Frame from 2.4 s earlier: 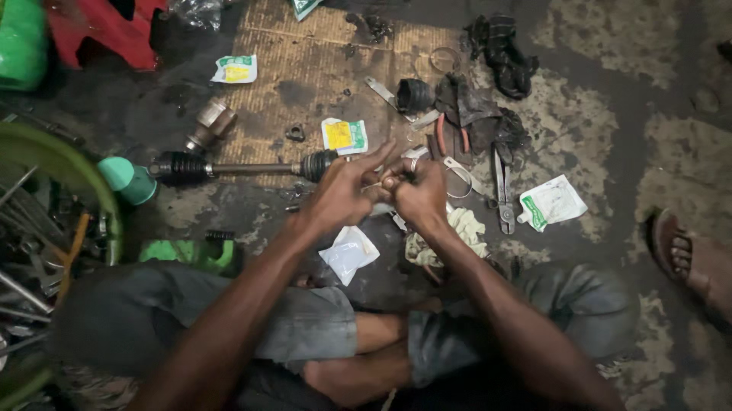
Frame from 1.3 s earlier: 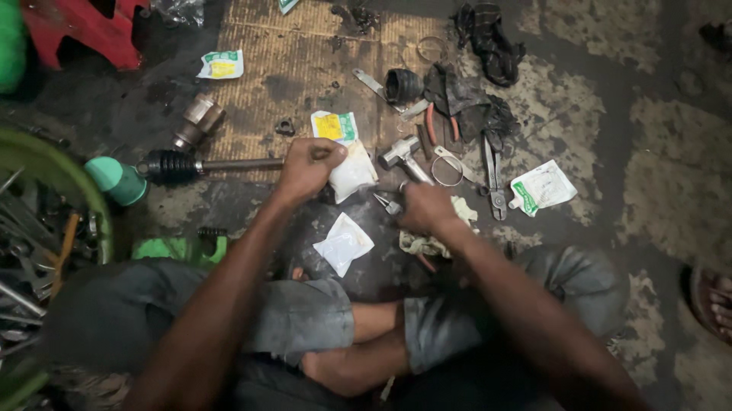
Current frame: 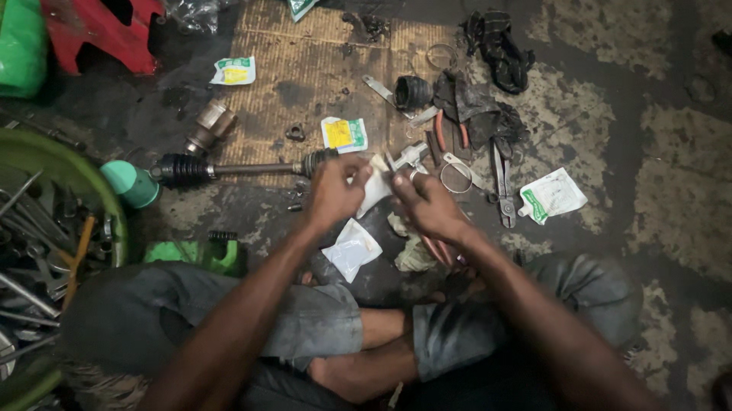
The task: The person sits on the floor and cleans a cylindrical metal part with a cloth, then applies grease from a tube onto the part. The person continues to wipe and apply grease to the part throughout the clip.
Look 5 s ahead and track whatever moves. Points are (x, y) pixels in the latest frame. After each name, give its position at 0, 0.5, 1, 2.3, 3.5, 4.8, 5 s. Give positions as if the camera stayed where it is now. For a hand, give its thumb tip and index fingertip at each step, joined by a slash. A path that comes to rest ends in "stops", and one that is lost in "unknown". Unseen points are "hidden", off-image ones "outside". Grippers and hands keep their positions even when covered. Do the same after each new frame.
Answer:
white grease sachet: (373, 190) (371, 188) (370, 183) (375, 203) (383, 186) (414, 186) (405, 188)
red-handled cutting pliers: (426, 228) (425, 225) (416, 221) (477, 227) stops
pale yellow rag: (417, 248) (414, 245) (414, 251) (495, 207) stops
left hand: (368, 170)/(367, 166) (365, 167)/(366, 159) (366, 173)/(363, 172) (376, 181)/(375, 178) (376, 202)/(372, 187) (346, 204)/(349, 177) (354, 214)/(355, 186)
right hand: (396, 178)/(396, 199) (389, 183)/(388, 196) (387, 187)/(392, 184) (392, 184)/(391, 171) (386, 216)/(395, 186) (427, 198)/(430, 186) (423, 200)/(423, 188)

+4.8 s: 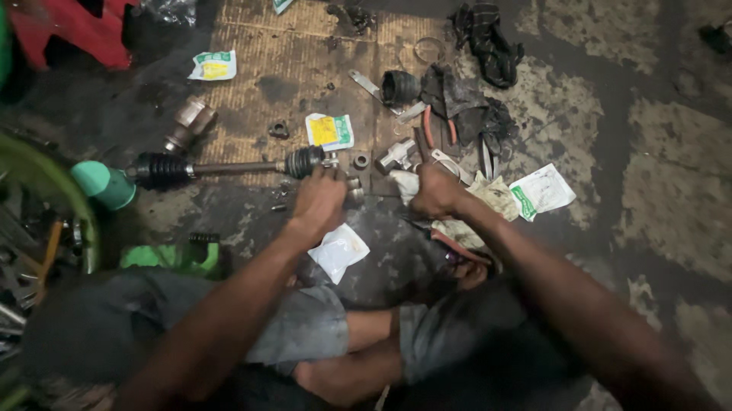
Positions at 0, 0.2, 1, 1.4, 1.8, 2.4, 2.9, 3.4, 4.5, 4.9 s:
white grease sachet: (404, 185) (395, 186) (380, 185) (381, 183) (378, 174) (375, 177) (379, 186) (426, 150) (383, 169) (381, 169)
steel CV joint housing with long shaft: (349, 192) (353, 194) (361, 201) (361, 199) (355, 188) (355, 187) (350, 184) (358, 188) (354, 198) (354, 198)
left hand: (336, 204)/(338, 176) (343, 213)/(344, 185) (363, 223)/(360, 184) (365, 221)/(359, 184) (362, 213)/(347, 175) (362, 213)/(348, 177) (360, 209)/(343, 171) (361, 210)/(350, 172) (366, 177)/(362, 181) (342, 171)/(341, 169)
right hand: (417, 197)/(420, 185) (413, 199)/(413, 187) (394, 185)/(397, 188) (396, 187)/(396, 179) (383, 183)/(387, 177) (389, 190)/(391, 185) (400, 203)/(392, 194) (423, 166)/(432, 154) (397, 168)/(402, 165) (399, 158)/(401, 157)

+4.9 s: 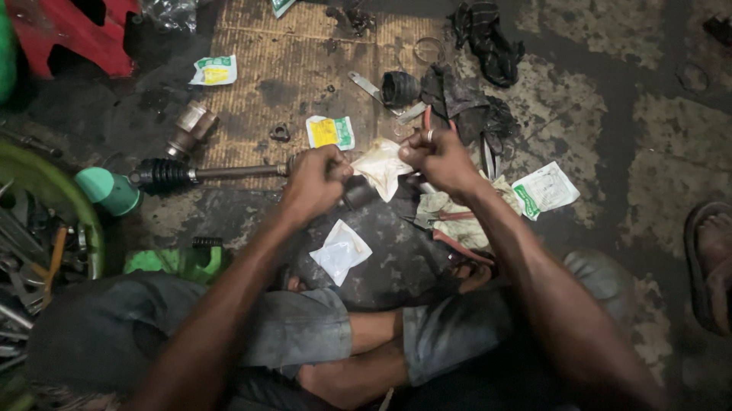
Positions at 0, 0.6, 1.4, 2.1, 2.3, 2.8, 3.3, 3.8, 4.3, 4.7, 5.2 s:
white grease sachet: (382, 167) (374, 148) (373, 143) (366, 154) (368, 164) (371, 157) (354, 157) (369, 195) (364, 216) (370, 201) (361, 200)
left hand: (344, 169)/(343, 167) (353, 160)/(354, 167) (348, 163)/(352, 163) (359, 177)/(361, 176) (360, 176)/(363, 175) (363, 177)/(364, 185) (350, 165)/(351, 179) (366, 159)/(363, 161) (361, 174)/(356, 175) (351, 162)/(356, 159) (351, 164)/(355, 162)
right hand: (400, 156)/(402, 155) (399, 154)/(395, 156) (400, 151)/(395, 159) (383, 172)/(385, 169) (372, 190)/(373, 185) (373, 187)/(379, 186) (374, 189)/(377, 143) (373, 173)/(373, 171) (367, 187)/(374, 187) (366, 183)/(378, 187) (377, 201)/(387, 196)

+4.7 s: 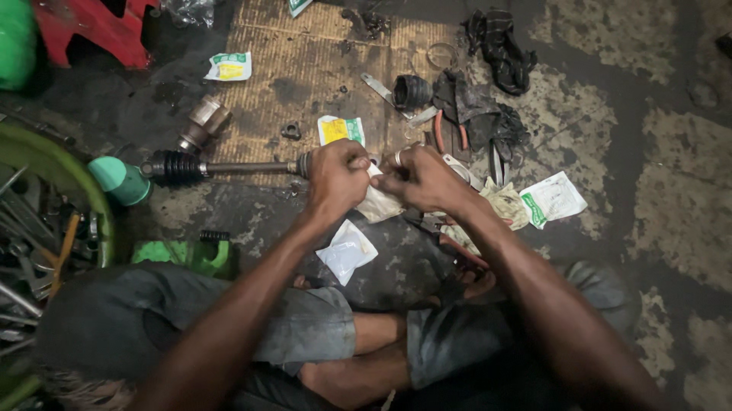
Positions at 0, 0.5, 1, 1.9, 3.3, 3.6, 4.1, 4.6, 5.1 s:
white grease sachet: (379, 201) (369, 200) (377, 211) (375, 213) (375, 200) (377, 198) (375, 197) (391, 192) (395, 179)
left hand: (361, 161)/(366, 158) (361, 163)/(365, 162) (371, 170)/(370, 171) (356, 197)/(359, 193) (359, 196)/(363, 182) (364, 194)/(365, 184) (367, 203)/(367, 185) (358, 187)/(375, 178) (375, 191)/(377, 169)
right hand: (376, 183)/(387, 187) (385, 201)/(396, 197) (380, 186)/(378, 183) (380, 191)/(382, 186) (384, 197)/(374, 180) (391, 191)/(388, 178) (386, 191)/(393, 182) (421, 188)/(403, 165) (396, 186)/(397, 175)

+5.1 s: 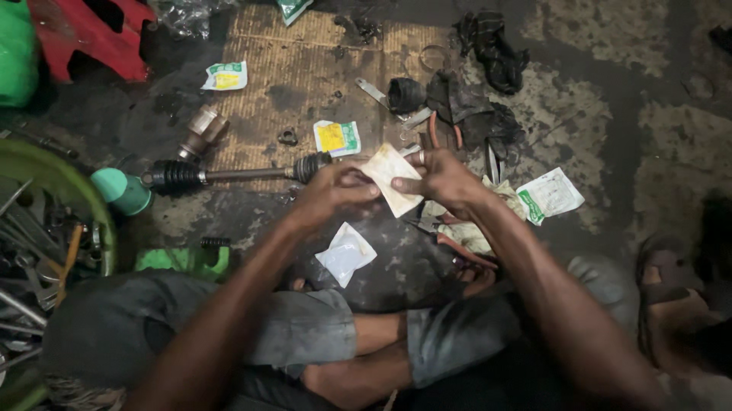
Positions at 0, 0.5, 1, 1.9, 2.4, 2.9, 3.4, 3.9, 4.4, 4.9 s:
white grease sachet: (392, 179) (380, 195) (379, 193) (385, 190) (373, 184) (359, 182) (367, 180) (373, 183) (376, 163) (373, 166)
left hand: (373, 192)/(374, 171) (353, 188)/(353, 186) (365, 191)/(365, 184) (363, 186)/(367, 199) (373, 187)/(382, 202) (366, 179)/(387, 178) (372, 182)/(380, 182) (370, 182)/(381, 202) (360, 189)/(380, 186) (377, 183)/(379, 186)
right hand: (393, 187)/(394, 176) (388, 199)/(386, 184) (384, 192)/(396, 187) (397, 184)/(397, 183) (393, 172)/(402, 173) (384, 194)/(382, 191) (385, 192)/(384, 187) (389, 192)/(389, 190) (391, 185)/(391, 179) (386, 184)/(381, 180)

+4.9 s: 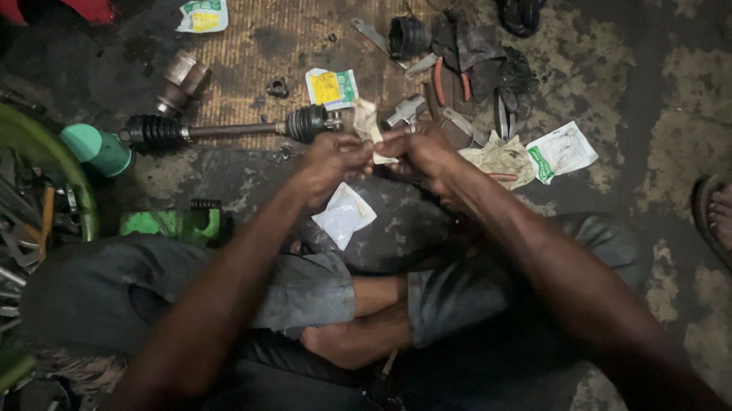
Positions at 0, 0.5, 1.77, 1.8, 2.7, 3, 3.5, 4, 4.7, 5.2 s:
white grease sachet: (369, 129) (370, 139) (358, 150) (360, 152) (373, 151) (386, 143) (390, 133) (388, 125) stops
brownish CV joint housing with short stub: (183, 82) (183, 82) (183, 82) (183, 82) (183, 82) (177, 71) (175, 77) (213, 51) (234, 63) (283, 103)
left hand: (374, 148)/(376, 150) (371, 163)/(368, 157) (362, 153)/(362, 168) (363, 155)/(360, 171) (358, 160)/(336, 178) (219, 96)/(169, 46) (214, 87)/(166, 68) (234, 85)/(205, 35) (264, 94)/(228, 66) (277, 83)/(272, 76)
right hand: (383, 148)/(377, 144) (368, 144)/(371, 155) (363, 151)/(375, 174) (362, 153)/(374, 176) (365, 149)/(369, 147) (378, 142)/(396, 151) (381, 134)/(388, 136) (379, 124)/(392, 132) (383, 116)/(385, 116) (377, 122)/(375, 125)

